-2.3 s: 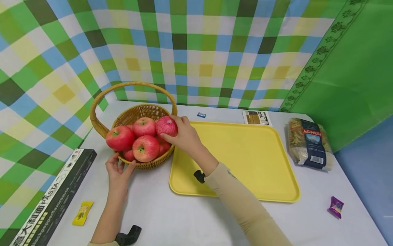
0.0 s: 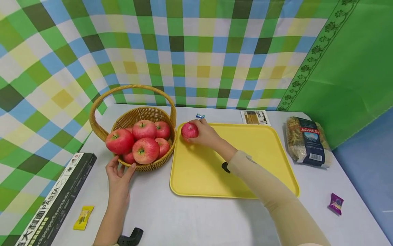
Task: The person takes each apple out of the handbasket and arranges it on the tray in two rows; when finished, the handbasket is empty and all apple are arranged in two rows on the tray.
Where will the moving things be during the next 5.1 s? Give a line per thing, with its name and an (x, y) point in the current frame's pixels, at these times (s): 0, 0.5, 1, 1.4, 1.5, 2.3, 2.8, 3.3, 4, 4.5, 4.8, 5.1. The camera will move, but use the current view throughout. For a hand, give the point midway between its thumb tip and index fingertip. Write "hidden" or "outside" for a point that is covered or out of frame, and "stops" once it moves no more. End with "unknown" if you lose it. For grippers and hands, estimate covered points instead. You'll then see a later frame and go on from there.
red apple with yellowish top: (146, 151) (146, 151) (146, 151) (146, 151) (146, 151) (145, 152) (144, 152) (150, 147) (197, 126) (221, 126) (223, 133) (223, 134)
right hand: (191, 132) (193, 131) (193, 133) (176, 141) (168, 145) (147, 152) (147, 153) (153, 147) (202, 127) (226, 126) (229, 132) (229, 132)

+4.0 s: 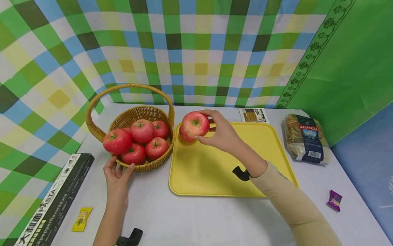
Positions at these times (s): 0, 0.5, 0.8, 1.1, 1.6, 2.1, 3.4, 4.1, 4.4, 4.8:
red apple with yellowish top: (195, 125) (219, 125) (221, 132) stops
right hand: (200, 126) (225, 124) (228, 130) (228, 131) (226, 131) (229, 127) (169, 130) (149, 124) (144, 124) (142, 127)

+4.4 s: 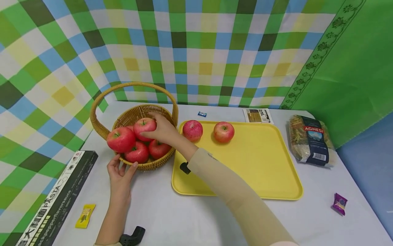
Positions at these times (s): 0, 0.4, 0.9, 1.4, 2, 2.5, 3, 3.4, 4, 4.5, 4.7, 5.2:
pinkish-red apple: (145, 129) (145, 129) (147, 127) (154, 128) (191, 130) (231, 125) (255, 129) (252, 134) (250, 133) stops
right hand: (147, 123) (146, 126) (148, 124) (156, 126) (194, 127) (236, 123) (260, 126) (258, 131) (255, 131) (258, 126) (259, 122) (238, 119)

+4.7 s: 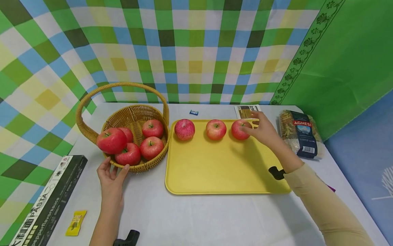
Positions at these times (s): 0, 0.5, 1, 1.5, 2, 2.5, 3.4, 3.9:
deep red apple: (112, 140) (112, 140) (112, 140) (112, 140) (112, 140) (111, 140) (117, 137) (137, 124)
right hand: (250, 119) (229, 116) (190, 124) (153, 135) (125, 134) (112, 138) (119, 135) (141, 121)

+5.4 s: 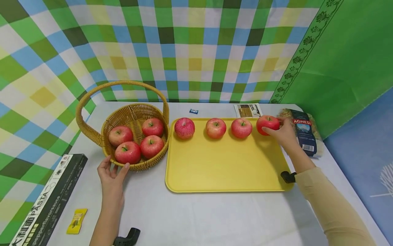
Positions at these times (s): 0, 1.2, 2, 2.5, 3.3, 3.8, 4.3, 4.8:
right hand: (275, 123) (277, 122) (248, 108) (194, 118) (152, 139) (146, 145) (146, 147) (147, 141)

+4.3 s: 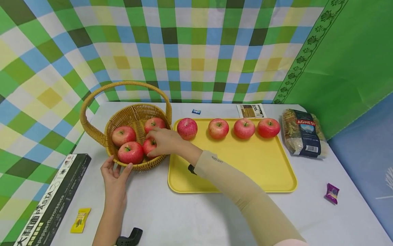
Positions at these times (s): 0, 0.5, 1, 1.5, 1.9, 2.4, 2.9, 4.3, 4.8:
small red apple: (152, 147) (153, 143) (161, 139) (182, 155) (187, 160) (185, 160) (183, 160) (186, 158) (186, 158)
right hand: (149, 147) (150, 141) (158, 138) (179, 156) (186, 162) (184, 162) (182, 161) (145, 150) (133, 148)

